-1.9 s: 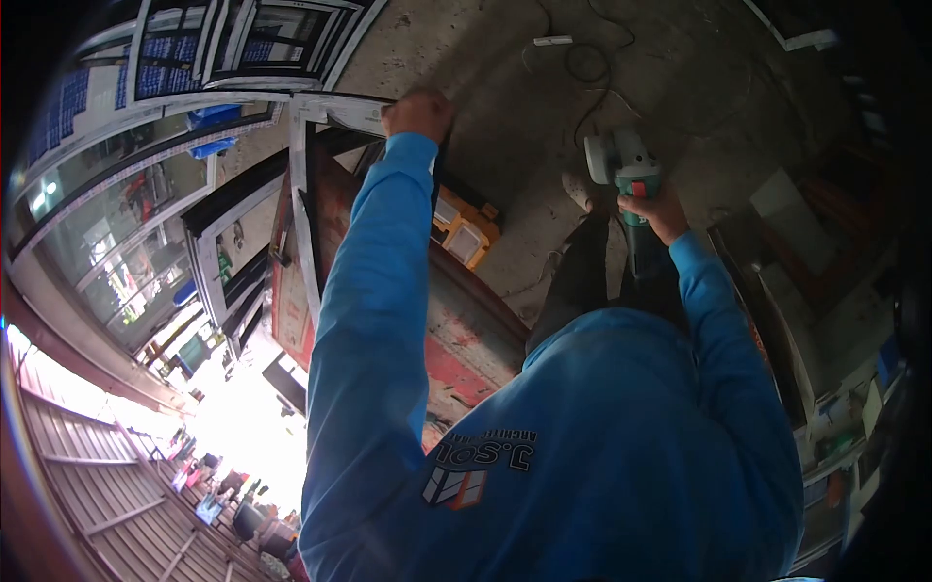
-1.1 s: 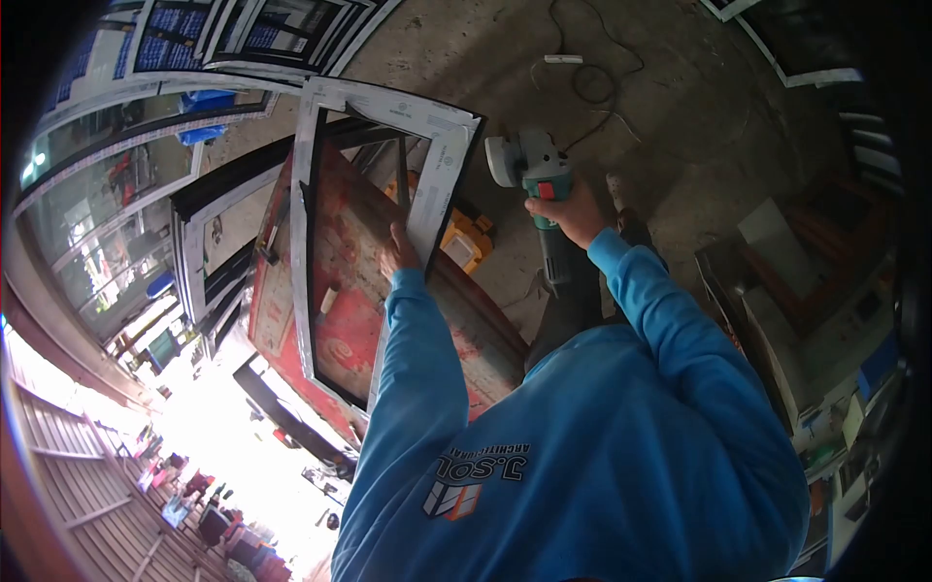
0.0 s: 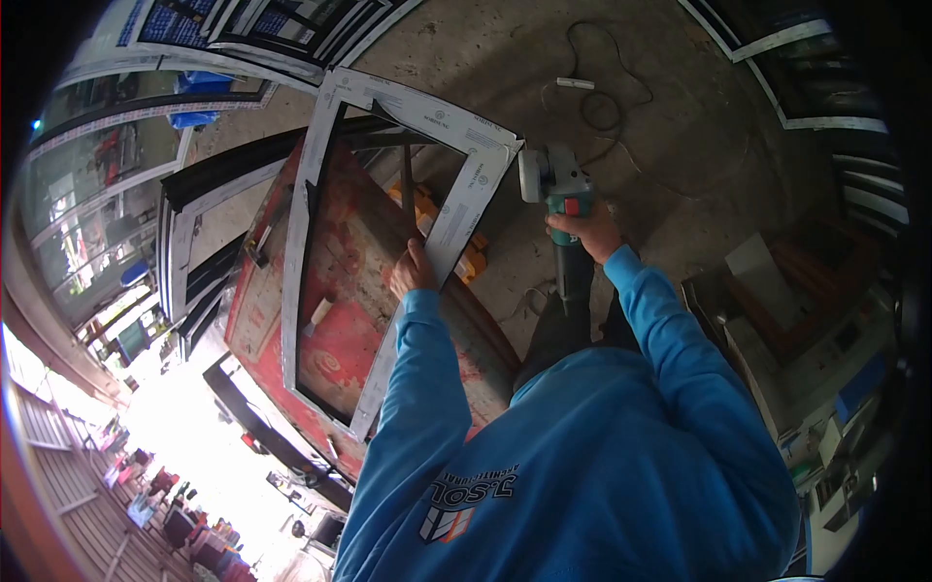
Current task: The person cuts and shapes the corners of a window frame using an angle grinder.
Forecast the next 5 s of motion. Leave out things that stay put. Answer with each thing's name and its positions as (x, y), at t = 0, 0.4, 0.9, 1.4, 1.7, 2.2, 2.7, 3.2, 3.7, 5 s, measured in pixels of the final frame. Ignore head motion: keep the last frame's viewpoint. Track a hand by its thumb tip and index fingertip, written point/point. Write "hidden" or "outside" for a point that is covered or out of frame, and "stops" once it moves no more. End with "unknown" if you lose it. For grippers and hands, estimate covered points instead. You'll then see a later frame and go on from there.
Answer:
green angle grinder: (569, 205) (571, 204) (581, 219) (660, 238) (691, 245) (708, 255) (711, 257) (676, 232) (624, 203) (586, 174)
white and black rectangular window frame: (371, 242) (370, 241) (369, 239) (356, 236) (349, 228) (311, 212) (306, 218) (360, 250) stops
left hand: (412, 238)/(415, 251) (412, 239)/(415, 251) (410, 239)/(415, 247) (461, 211)/(446, 194) (526, 150)/(521, 132) (520, 110)/(505, 109) (519, 118)/(500, 115) (625, 293)/(619, 268) (672, 279)/(671, 245) (663, 239)/(657, 204)
right hand: (553, 220)/(555, 203) (555, 218)/(558, 202) (568, 233)/(569, 217) (647, 252)/(647, 233) (680, 253)/(679, 241) (699, 258)/(697, 245) (702, 260)/(700, 246) (667, 251)/(679, 216) (628, 231)/(634, 194) (598, 199)/(604, 163)

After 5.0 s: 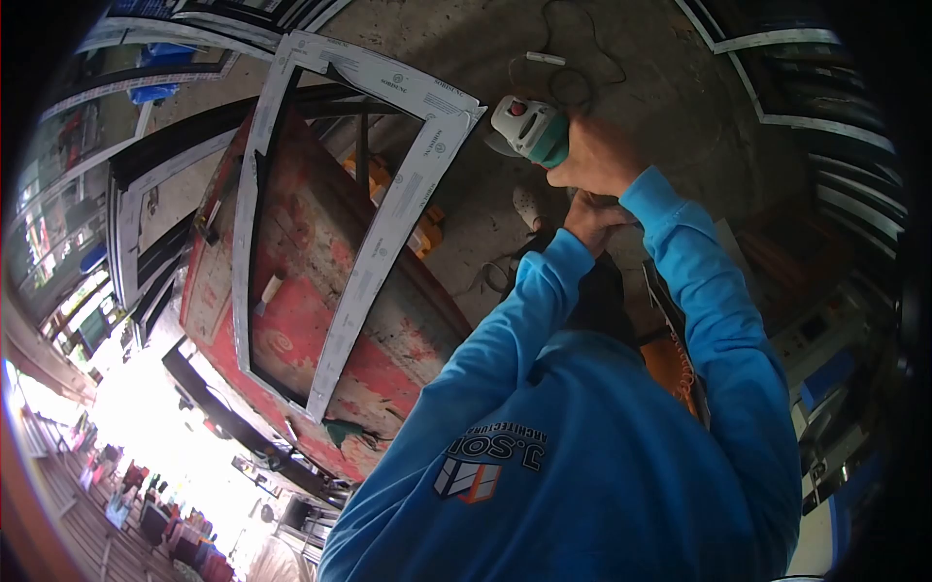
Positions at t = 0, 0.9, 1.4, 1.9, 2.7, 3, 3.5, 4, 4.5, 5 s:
green angle grinder: (552, 144) (554, 142) (558, 143) (639, 185) (391, 430) (409, 425) (405, 426) (404, 416) (407, 435) (407, 435)
white and black rectangular window frame: (320, 215) (320, 215) (320, 215) (320, 215) (320, 215) (320, 215) (320, 215) (308, 229) (291, 239) (321, 205)
left hand: (632, 217)/(628, 180) (634, 218)/(629, 178) (634, 218)/(629, 181) (658, 273)/(640, 209) (431, 415)/(413, 422) (433, 408)/(430, 416) (433, 410)/(426, 432) (439, 404)/(428, 422) (463, 390)/(456, 388) (334, 428)/(335, 398)
right hand: (564, 170)/(572, 134) (564, 168)/(571, 121) (566, 171)/(578, 131) (611, 212)/(628, 183) (503, 371)/(470, 329) (513, 356)/(493, 314) (443, 374)/(415, 341) (374, 308)/(330, 300) (331, 347)/(306, 313) (405, 341)/(370, 294)

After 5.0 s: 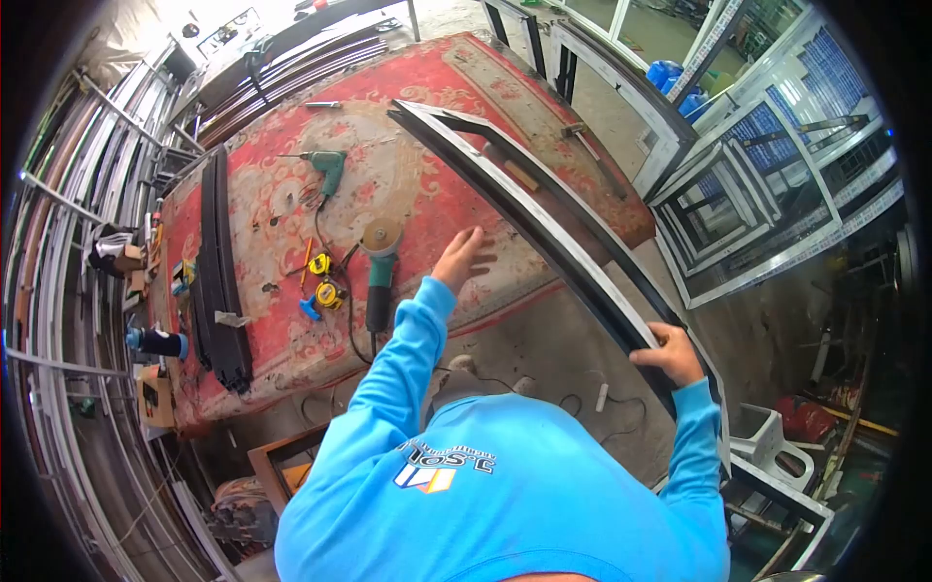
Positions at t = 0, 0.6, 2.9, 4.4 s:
white and black rectangular window frame: (571, 240) (574, 272) (509, 50) (557, 279)
left hand: (479, 232)/(489, 235) (557, 222)/(588, 247) (669, 30)/outside (535, 364)/(561, 358)
right hand: (635, 359)/(635, 336) (626, 449)/(636, 415) unknown

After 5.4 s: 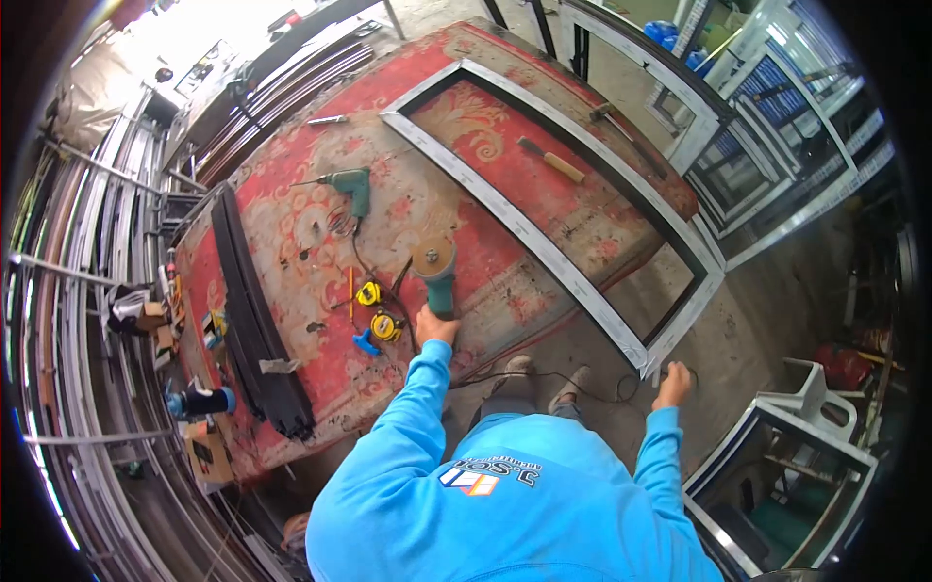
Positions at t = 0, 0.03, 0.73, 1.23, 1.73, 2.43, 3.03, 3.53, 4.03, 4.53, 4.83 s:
green angle grinder: (438, 285) (438, 285) (700, 396) (703, 429) (667, 428) (637, 390) (633, 384) stops
white and black rectangular window frame: (561, 196) (561, 196) (561, 196) (561, 196) (573, 205) stops
left hand: (458, 322)/(431, 307) (457, 323)/(433, 307) (670, 435)/(676, 400) (657, 450)/(674, 417) (622, 333)/(638, 311) (656, 293)/(639, 292) (657, 298)/(640, 293) stops
right hand: (674, 362)/(675, 358) (668, 368)/(671, 363) (715, 408)/(695, 385) (708, 426)/(704, 416) (661, 420)/(662, 420) (633, 380)/(636, 388) (629, 372)/(633, 383) stops

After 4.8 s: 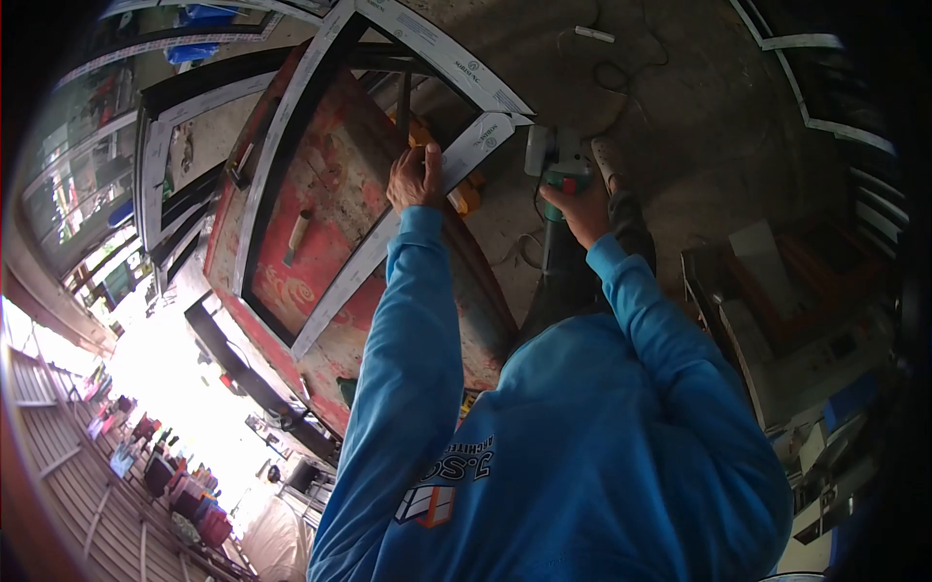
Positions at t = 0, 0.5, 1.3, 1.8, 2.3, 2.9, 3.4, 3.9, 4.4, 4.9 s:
green angle grinder: (565, 180) (564, 182) (573, 187) (574, 185) (570, 187) (570, 185) (570, 183) (579, 208) (572, 189) (568, 177)
right hand: (542, 190)/(566, 165) (542, 187)/(563, 166) (548, 196)/(574, 169) (548, 193)/(576, 167) (545, 194)/(570, 167) (544, 191)/(569, 167) (544, 190)/(569, 164) (557, 214)/(587, 184) (554, 198)/(583, 165) (552, 186)/(583, 155)

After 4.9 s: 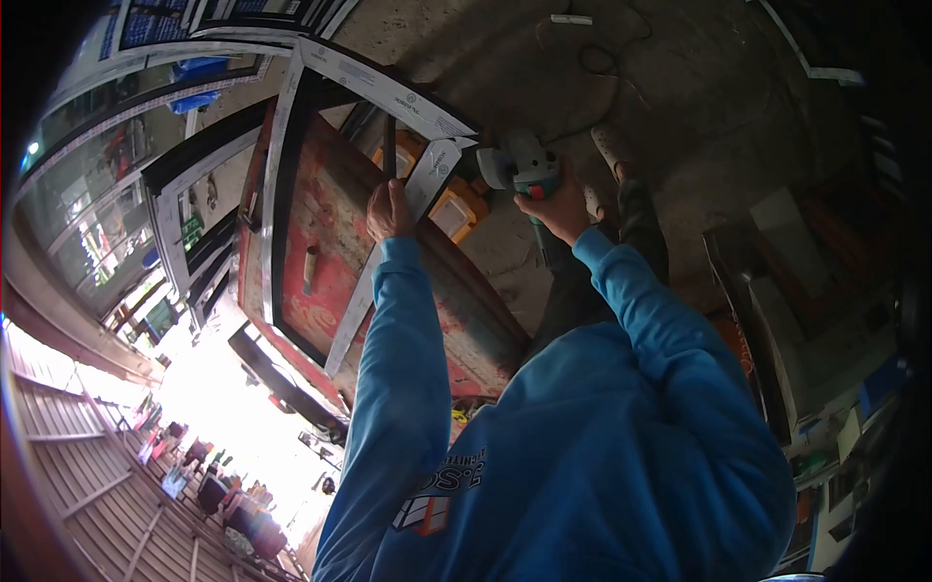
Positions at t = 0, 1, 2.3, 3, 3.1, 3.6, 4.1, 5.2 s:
green angle grinder: (534, 185) (529, 196) (641, 184) (651, 179) (646, 177) (622, 193) (558, 178) (551, 168)
left hand: (393, 180)/(395, 183) (392, 181)/(397, 184) (478, 111)/(467, 107) (460, 87)/(453, 95) (483, 148)/(483, 150) (638, 282)/(626, 232) (647, 243)/(645, 210) (654, 233)/(651, 196)
right hand: (518, 198)/(548, 159) (508, 210)/(540, 168) (622, 193)/(652, 168) (632, 183)/(656, 160) (625, 186)/(651, 160) (603, 224)/(608, 178) (581, 208)/(584, 174) (580, 195)/(579, 159)

